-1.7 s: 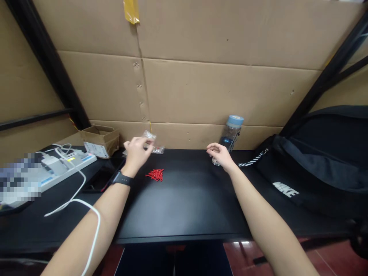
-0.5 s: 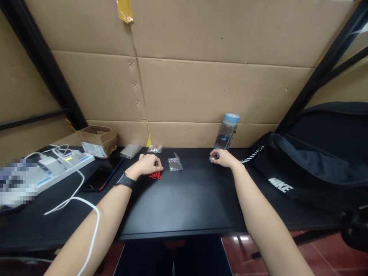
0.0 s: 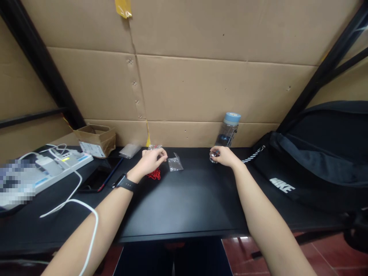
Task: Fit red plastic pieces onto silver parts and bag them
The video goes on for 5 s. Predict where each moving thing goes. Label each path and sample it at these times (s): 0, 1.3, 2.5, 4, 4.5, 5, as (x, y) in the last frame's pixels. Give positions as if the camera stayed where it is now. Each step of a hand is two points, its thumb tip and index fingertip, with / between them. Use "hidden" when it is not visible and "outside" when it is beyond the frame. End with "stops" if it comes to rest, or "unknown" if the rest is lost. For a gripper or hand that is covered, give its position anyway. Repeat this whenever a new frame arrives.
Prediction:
round silver disc: (213, 158) (182, 159) (182, 162) (195, 166) stops
small red plastic piece: hidden (180, 159) (180, 161) hidden (199, 163) (199, 163)
left hand: (167, 157)/(166, 159) (181, 159)/(181, 160) (184, 169)/(185, 157) (158, 165)/(158, 167) (160, 174)/(161, 171) (158, 178)/(162, 179)
right hand: (212, 158)/(209, 153) (185, 166)/(186, 153) (184, 165)/(183, 166) (198, 163)/(199, 165) (212, 161)/(208, 153) (214, 162)/(210, 157)

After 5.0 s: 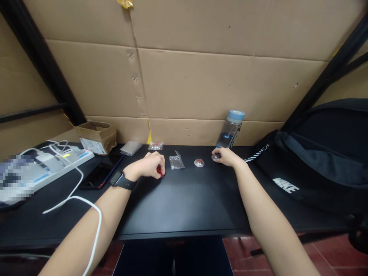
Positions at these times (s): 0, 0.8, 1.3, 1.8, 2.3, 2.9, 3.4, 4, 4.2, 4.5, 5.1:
round silver disc: (215, 157) (210, 152) (209, 153) (208, 153) (192, 153) (185, 158) stops
small red plastic piece: (160, 172) (172, 179) (173, 181) (172, 181) (180, 160) stops
left hand: (159, 176)/(163, 176) (174, 185)/(177, 183) (173, 181)/(172, 182) (169, 183)/(170, 182) (178, 160)/(180, 160) (182, 159)/(182, 158) stops
right hand: (216, 160)/(212, 155) (211, 158)/(206, 150) (209, 158)/(205, 151) (208, 158)/(205, 150) (192, 160)/(191, 146) (188, 166)/(185, 150) (187, 166)/(185, 150) (187, 165)/(186, 149) (187, 164)/(187, 149) (187, 164)/(186, 150) (184, 166)/(185, 152)

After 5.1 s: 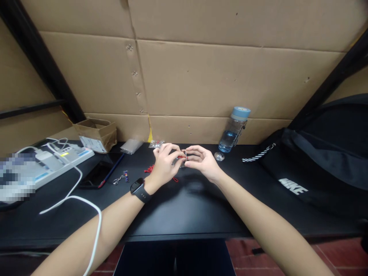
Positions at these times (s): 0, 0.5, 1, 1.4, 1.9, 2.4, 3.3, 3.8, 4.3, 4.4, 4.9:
round silver disc: (185, 156) (187, 158) (189, 163) (196, 167) (199, 162) (194, 170) (190, 182) (188, 183) (183, 177) (183, 176) (186, 170)
small red plastic piece: (182, 156) (183, 159) (187, 162) hidden hidden hidden (191, 177) (186, 179) hidden hidden hidden
small red plastic loop: (175, 179) (175, 179) (175, 179) (176, 181) (162, 158) hidden hidden hidden hidden hidden hidden
left hand: (183, 157)/(184, 158) (185, 157)/(185, 158) (177, 160)/(186, 158) (173, 174)/(180, 176) (163, 159)/(162, 160) (163, 167)/(160, 167) (189, 178)/(189, 178) (189, 183)/(190, 183) (186, 172)/(182, 176) (184, 171)/(181, 176) (182, 166)/(182, 170)
right hand: (186, 166)/(187, 151) (189, 157)/(185, 158) (192, 161)/(192, 165) (199, 164)/(202, 166) (202, 160)/(206, 164) (198, 167)/(202, 170) (194, 172)/(192, 174) (203, 160)/(203, 160) (204, 160)/(203, 161) (204, 160)/(203, 161) (203, 156)/(203, 159)

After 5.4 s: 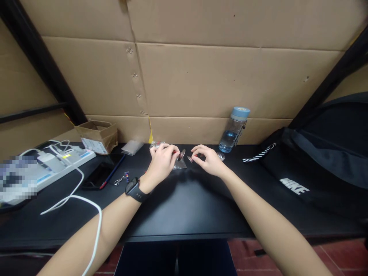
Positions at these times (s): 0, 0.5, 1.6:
right hand: (193, 158)/(192, 160) (189, 156)/(188, 157) (189, 164)/(187, 149)

